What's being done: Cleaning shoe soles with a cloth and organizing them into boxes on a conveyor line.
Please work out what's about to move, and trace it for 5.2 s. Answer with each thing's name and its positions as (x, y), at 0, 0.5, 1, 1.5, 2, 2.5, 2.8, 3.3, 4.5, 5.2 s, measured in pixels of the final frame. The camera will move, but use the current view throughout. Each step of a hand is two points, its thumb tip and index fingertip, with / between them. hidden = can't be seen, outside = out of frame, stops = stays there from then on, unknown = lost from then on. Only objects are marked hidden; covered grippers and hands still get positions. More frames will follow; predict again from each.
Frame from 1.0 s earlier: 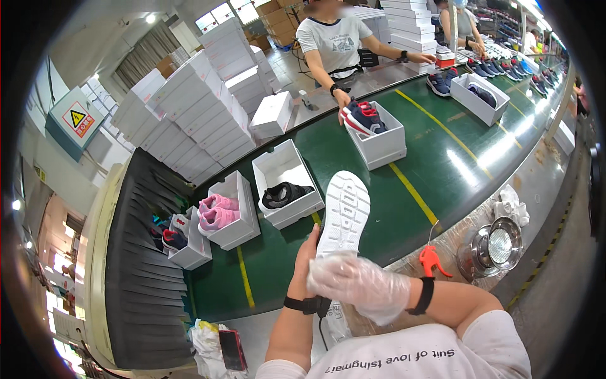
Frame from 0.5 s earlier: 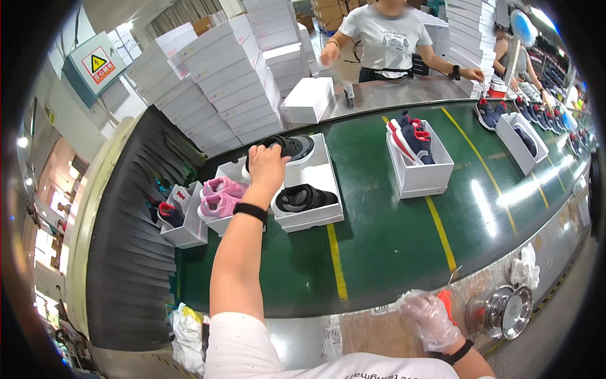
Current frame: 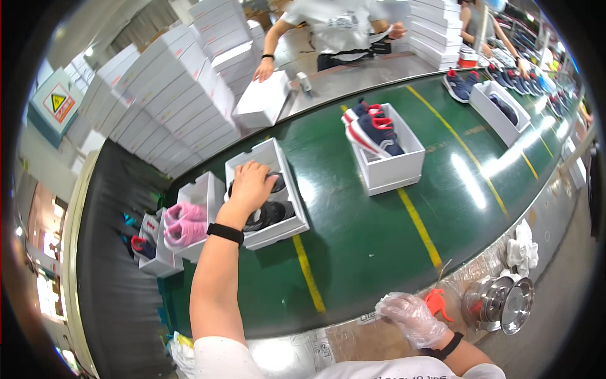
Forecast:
black sneaker with white sole: (259, 184) (241, 199) stops
pair of navy and red sneakers: (373, 130) (379, 136) (360, 131) (341, 213) (381, 326) (382, 328) (386, 328) (384, 326) (395, 335) (402, 310)
small white cloth: (388, 306) (405, 300) (406, 293) (439, 303) (514, 295) (437, 351) (431, 302) (429, 298) (372, 308) (376, 339)
left hand: (278, 178)/(272, 170) (355, 152)/(360, 131) (343, 156)/(339, 133) (299, 188)/(312, 197) (342, 307)/(368, 310) (344, 314)/(369, 311) (353, 317)/(371, 316) (352, 318)/(368, 316) (364, 328)/(380, 325) (366, 319)/(381, 316)
right hand: (395, 317)/(384, 310) (415, 313)/(404, 304) (411, 307)/(406, 298) (442, 320)/(440, 308) (511, 303)/(514, 292) (432, 365)/(430, 357) (427, 311)/(424, 306) (427, 306)/(424, 303) (384, 326)/(366, 315) (397, 351)/(372, 347)

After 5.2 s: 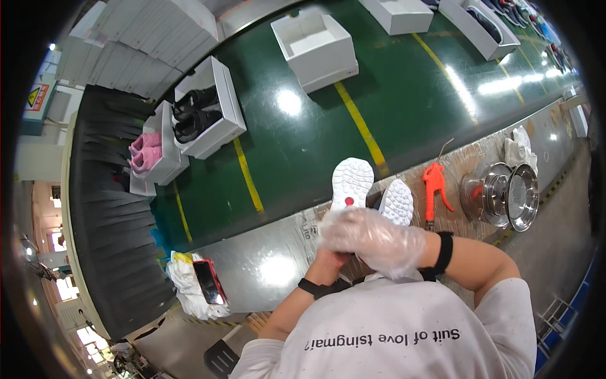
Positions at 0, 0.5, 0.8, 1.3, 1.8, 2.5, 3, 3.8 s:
pair of navy and red sneakers: (369, 201) (273, 70) (292, 26) (299, 41) stops
small white cloth: (331, 230) (405, 198) (406, 198) (394, 199) (456, 195) (512, 185) (511, 184) (510, 177)
left hand: (335, 212)/(353, 210) (278, 96)/(251, 105) (291, 58)/(270, 41) (297, 75)/(288, 50) (337, 213)/(318, 191) (350, 204)/(327, 189) (353, 202)/(332, 186) (346, 197)/(322, 181)
right hand: (360, 248)/(326, 239) (422, 212)/(410, 202) (417, 211)/(409, 200) (403, 212)/(392, 200) (455, 213)/(453, 205) (515, 198)/(516, 181) (514, 196)/(516, 178) (508, 194)/(513, 169)

